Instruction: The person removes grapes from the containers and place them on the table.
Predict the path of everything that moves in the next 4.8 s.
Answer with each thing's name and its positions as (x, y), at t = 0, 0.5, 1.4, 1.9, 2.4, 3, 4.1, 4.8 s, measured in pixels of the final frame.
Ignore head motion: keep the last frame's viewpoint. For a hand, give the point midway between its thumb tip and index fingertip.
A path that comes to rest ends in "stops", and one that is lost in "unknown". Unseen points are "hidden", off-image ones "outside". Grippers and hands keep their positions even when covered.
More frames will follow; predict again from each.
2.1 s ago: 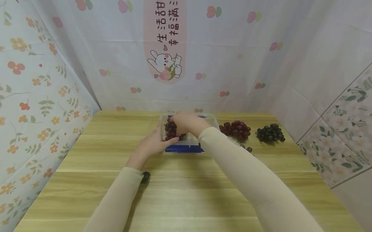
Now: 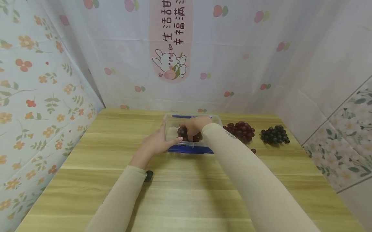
bunch of red grapes: (189, 133) (192, 131) (193, 121) (198, 126) (226, 129) (260, 137) (297, 154) (297, 165)
right hand: (187, 137) (188, 131) (199, 119) (207, 126) (234, 128) (269, 136) (309, 154) (310, 167)

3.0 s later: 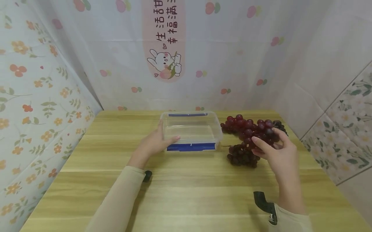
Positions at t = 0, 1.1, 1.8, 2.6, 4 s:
bunch of red grapes: (257, 132) (295, 148) (295, 159) (288, 155) (288, 156)
right hand: (266, 131) (307, 148) (308, 161) (288, 148) (284, 149)

